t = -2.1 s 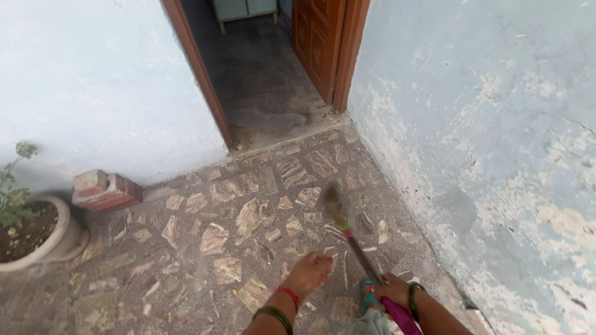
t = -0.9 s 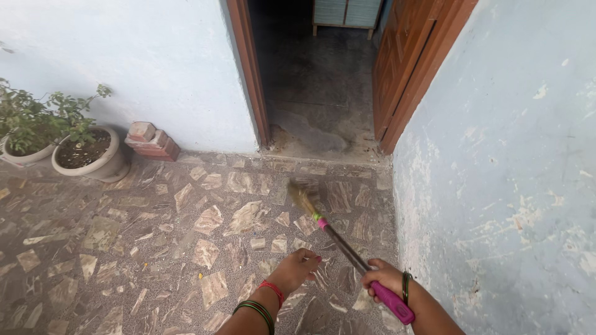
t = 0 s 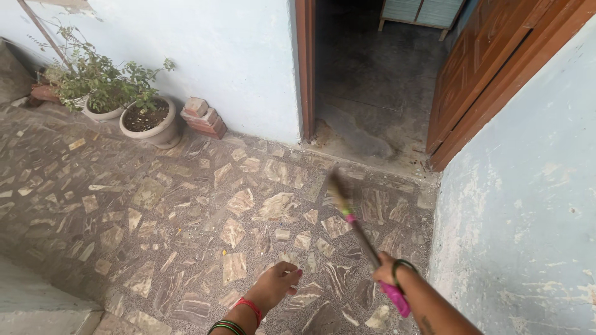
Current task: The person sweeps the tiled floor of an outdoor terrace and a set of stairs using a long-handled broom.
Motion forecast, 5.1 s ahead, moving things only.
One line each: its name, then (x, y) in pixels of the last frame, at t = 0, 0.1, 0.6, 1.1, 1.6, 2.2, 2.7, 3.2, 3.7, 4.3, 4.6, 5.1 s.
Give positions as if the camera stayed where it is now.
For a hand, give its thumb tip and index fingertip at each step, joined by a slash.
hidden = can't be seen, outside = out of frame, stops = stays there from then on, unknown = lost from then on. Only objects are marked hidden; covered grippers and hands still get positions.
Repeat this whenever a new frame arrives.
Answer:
grass broom with pink handle: (363, 240) (343, 244) (373, 234) (320, 258) (334, 276) (258, 314) (304, 330) outside outside outside outside outside
left hand: (300, 272)/(296, 273) (302, 276)/(297, 276) (288, 288)/(283, 288) (278, 287)/(276, 284) (218, 314)/(225, 311) outside outside outside outside outside outside outside
right hand: (375, 279)/(375, 263) (364, 284)/(361, 261) (379, 268)/(382, 257) (339, 303)/(337, 283) (333, 316)/(338, 313) outside outside outside outside outside outside outside

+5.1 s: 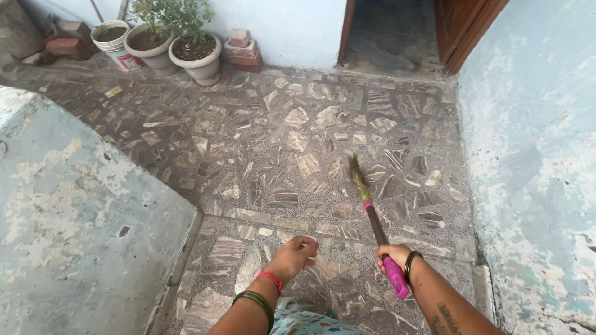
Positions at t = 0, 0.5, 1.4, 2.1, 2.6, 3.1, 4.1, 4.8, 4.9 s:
grass broom with pink handle: (376, 224) (379, 232) (296, 203) (244, 194) (208, 200) (285, 198) (310, 187) (307, 162) (331, 156)
left hand: (317, 245)/(316, 246) (293, 240)/(292, 239) (231, 229)/(236, 229) (218, 228)/(223, 231) (204, 234)/(210, 235) (216, 230)/(220, 233) (229, 212)/(235, 215) (278, 181)/(280, 186) (283, 179)/(283, 184)
right hand: (375, 253)/(378, 256) (368, 251)/(368, 254) (285, 214)/(291, 218) (238, 213)/(243, 215) (205, 217)/(212, 222) (279, 211)/(282, 214) (304, 203)/(306, 204) (320, 181)/(318, 177) (339, 175)/(337, 173)

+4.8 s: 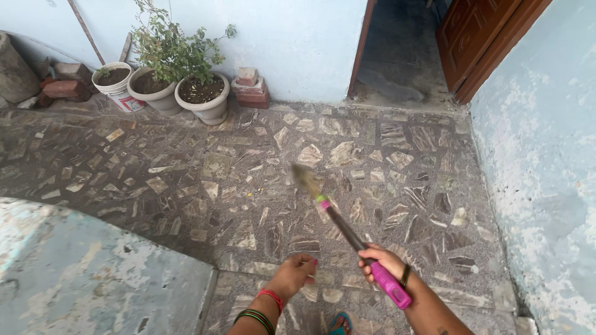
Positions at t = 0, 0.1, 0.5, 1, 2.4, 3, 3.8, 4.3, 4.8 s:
grass broom with pink handle: (343, 228) (367, 218) (393, 221) (351, 208) (349, 154) (334, 124) (363, 105) (339, 93) (327, 88)
left hand: (317, 260)/(317, 261) (321, 255)/(319, 257) (335, 251)/(331, 252) (330, 242)/(329, 243) (294, 160)/(296, 166) (314, 128)/(314, 134) (327, 109)/(325, 116) (327, 103)/(326, 111) (307, 88)/(307, 96)
right hand: (362, 253)/(356, 245) (381, 242)/(374, 235) (395, 241)/(396, 241) (370, 234)/(365, 227) (350, 169)/(355, 170) (350, 135)/(348, 141) (363, 117)/(364, 120) (354, 106)/(355, 104) (352, 90)/(347, 92)

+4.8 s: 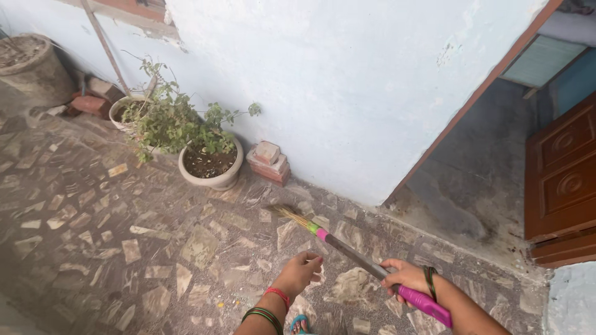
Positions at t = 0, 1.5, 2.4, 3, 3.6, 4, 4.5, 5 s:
grass broom with pink handle: (353, 256) (314, 225) (310, 210) (300, 211) (300, 233) (308, 205) (323, 242) (338, 232)
left hand: (320, 260)/(320, 261) (300, 246)/(299, 248) (296, 246)/(294, 248) (306, 252)/(303, 255) (292, 281)/(289, 282) (298, 298)/(295, 297) outside outside
right hand: (386, 286)/(380, 271) (337, 250)/(337, 239) (329, 225)/(327, 218) (332, 212)/(324, 210) (335, 231)/(325, 228) (339, 211)/(333, 205) (360, 242)/(347, 234) (363, 241)/(359, 235)

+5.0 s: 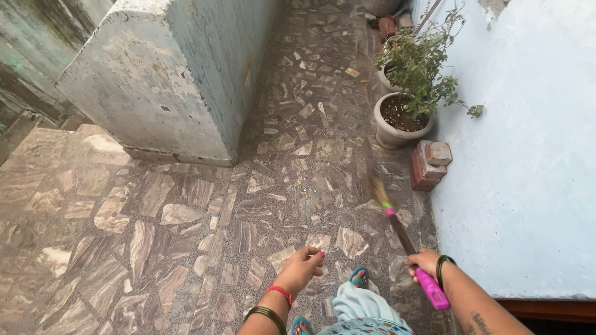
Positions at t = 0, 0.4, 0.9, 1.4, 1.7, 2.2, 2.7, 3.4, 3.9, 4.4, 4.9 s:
grass broom with pink handle: (402, 234) (378, 251) (386, 251) (373, 242) (399, 260) (469, 229) (441, 233) (425, 227) outside (398, 255) (344, 306)
left hand: (322, 254)/(320, 254) (312, 259)/(311, 261) (318, 266)/(317, 265) (316, 267)/(316, 266) (314, 266)/(312, 264) (353, 272)/(348, 270) (373, 285)/(364, 282) (403, 279)/(391, 279) (384, 318)/(373, 315) (353, 312)/(345, 309) (334, 321)/(327, 317)
right hand: (406, 261)/(408, 258) (388, 282)/(389, 274) (389, 279)/(392, 274) (403, 287)/(397, 270) (449, 268)/(446, 254) (520, 227)/(517, 217) (493, 230)/(482, 216) (469, 235)/(459, 218) (432, 300)/(417, 293) (436, 250)/(430, 239) (401, 301)/(383, 286)

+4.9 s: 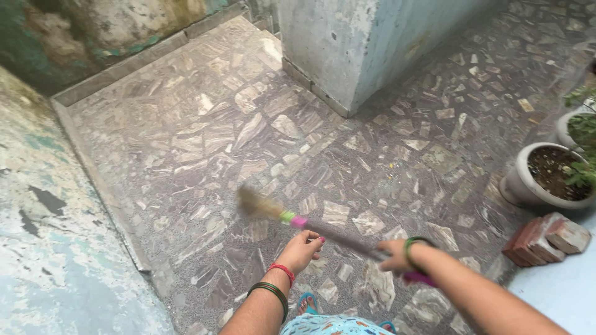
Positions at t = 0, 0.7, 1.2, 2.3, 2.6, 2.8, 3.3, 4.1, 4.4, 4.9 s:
grass broom with pink handle: (337, 239) (356, 227) (355, 220) (376, 221) (394, 245) (424, 246) (431, 237) (457, 236) (484, 249) (458, 234)
left hand: (322, 240)/(318, 238) (303, 242)/(302, 241) (312, 236)/(310, 235) (331, 215)/(328, 215) (348, 215)/(343, 213) (347, 214)/(346, 213) (362, 184)/(370, 194) (368, 165)/(375, 174) (367, 174)/(370, 180) (383, 182)/(384, 187)
right hand: (386, 270)/(380, 253) (384, 256)/(388, 261) (376, 257)/(383, 253) (409, 250)/(416, 241) (436, 273)/(441, 265) (463, 280)/(467, 275) (480, 278)/(479, 261) (510, 277)/(511, 258) (535, 284)/(530, 269) (508, 273)/(511, 256)

